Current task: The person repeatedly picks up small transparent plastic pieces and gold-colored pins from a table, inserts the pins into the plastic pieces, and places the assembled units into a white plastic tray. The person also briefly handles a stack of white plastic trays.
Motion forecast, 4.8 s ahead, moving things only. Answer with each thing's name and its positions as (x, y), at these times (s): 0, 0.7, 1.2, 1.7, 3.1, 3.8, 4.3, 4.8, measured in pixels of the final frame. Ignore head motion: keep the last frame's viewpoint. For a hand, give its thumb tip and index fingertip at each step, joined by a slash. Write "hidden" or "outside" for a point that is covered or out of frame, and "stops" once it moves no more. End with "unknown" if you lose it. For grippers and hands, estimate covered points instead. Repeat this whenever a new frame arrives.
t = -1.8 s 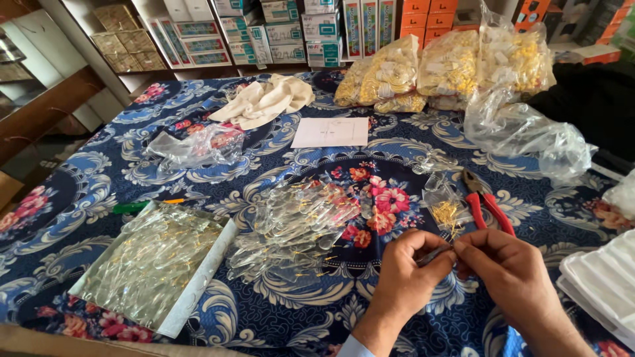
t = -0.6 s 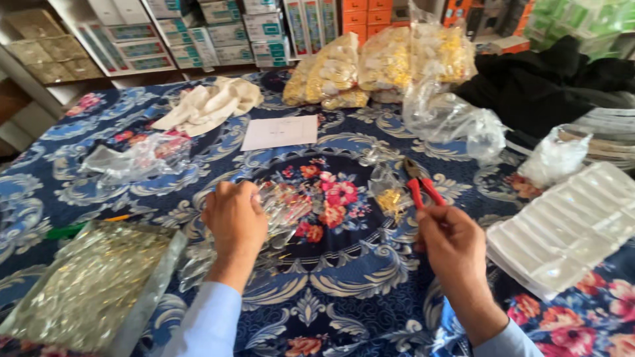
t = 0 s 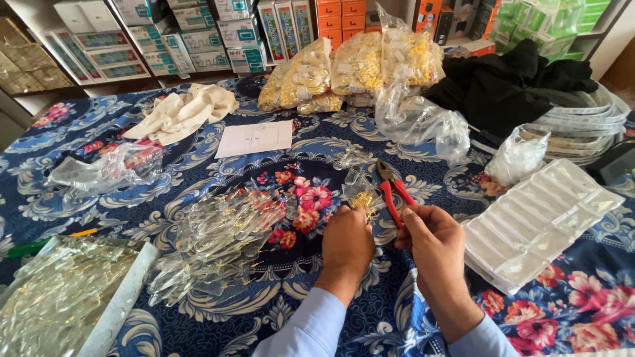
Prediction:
clear teardrop piece: hidden hidden hidden hidden (335, 175) (358, 241) (355, 239) (349, 247)
small gold pin: hidden (372, 232) (365, 233) (371, 226) hidden (360, 227) stops
left hand: (368, 225)/(362, 222) (367, 240)/(365, 244) (364, 241)/(362, 243) (357, 238)/(353, 238) (345, 181)/(338, 172) (355, 238)/(358, 233) (361, 239)/(361, 236) (361, 239)/(360, 237)
right hand: (409, 210)/(403, 213) (381, 227)/(374, 227) (374, 232)/(371, 234) (379, 228)/(377, 227) (392, 218)/(391, 216) (369, 231)/(367, 224) (367, 232)/(368, 226) (370, 233)/(371, 231)

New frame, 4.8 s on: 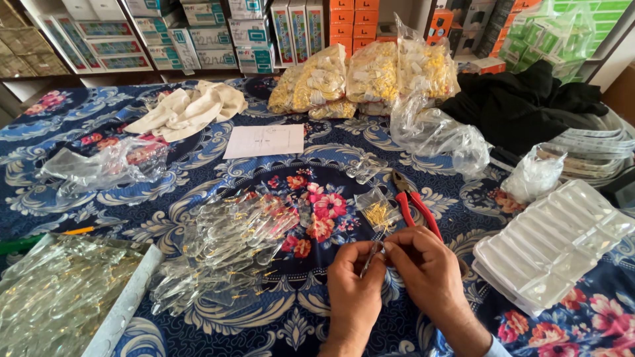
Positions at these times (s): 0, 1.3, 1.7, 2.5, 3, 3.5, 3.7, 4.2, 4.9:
clear teardrop piece: (369, 260) (371, 260) (372, 262) (374, 261) (365, 261) (292, 222) hidden hidden hidden
left hand: (382, 253)/(381, 250) (383, 258)/(384, 253) (386, 260)/(387, 255) (389, 259)/(387, 256) (379, 256)/(376, 260) (290, 219)/(286, 220) (242, 202)/(237, 202) (318, 183)/(310, 184) (365, 175)/(364, 169)
right hand: (392, 247)/(392, 244) (395, 243)/(389, 246) (396, 245)/(392, 253) (398, 247)/(392, 250) (388, 249)/(383, 250) (390, 244)/(387, 248) (387, 245)/(383, 245) (385, 245)/(384, 247) (417, 232)/(414, 232)

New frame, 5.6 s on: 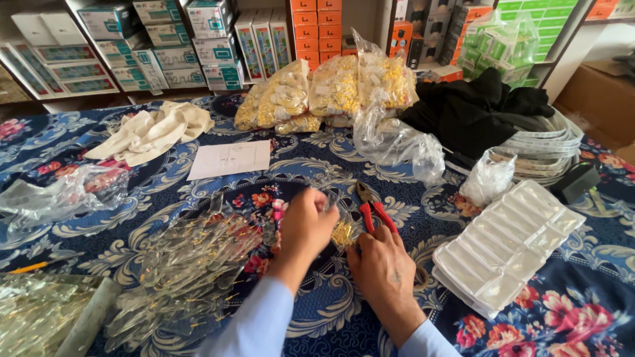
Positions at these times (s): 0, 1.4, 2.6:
clear teardrop piece: (330, 201) (318, 253) (328, 263)
left hand: (334, 209)/(324, 206) (325, 259)/(319, 256) (333, 261)/(326, 254)

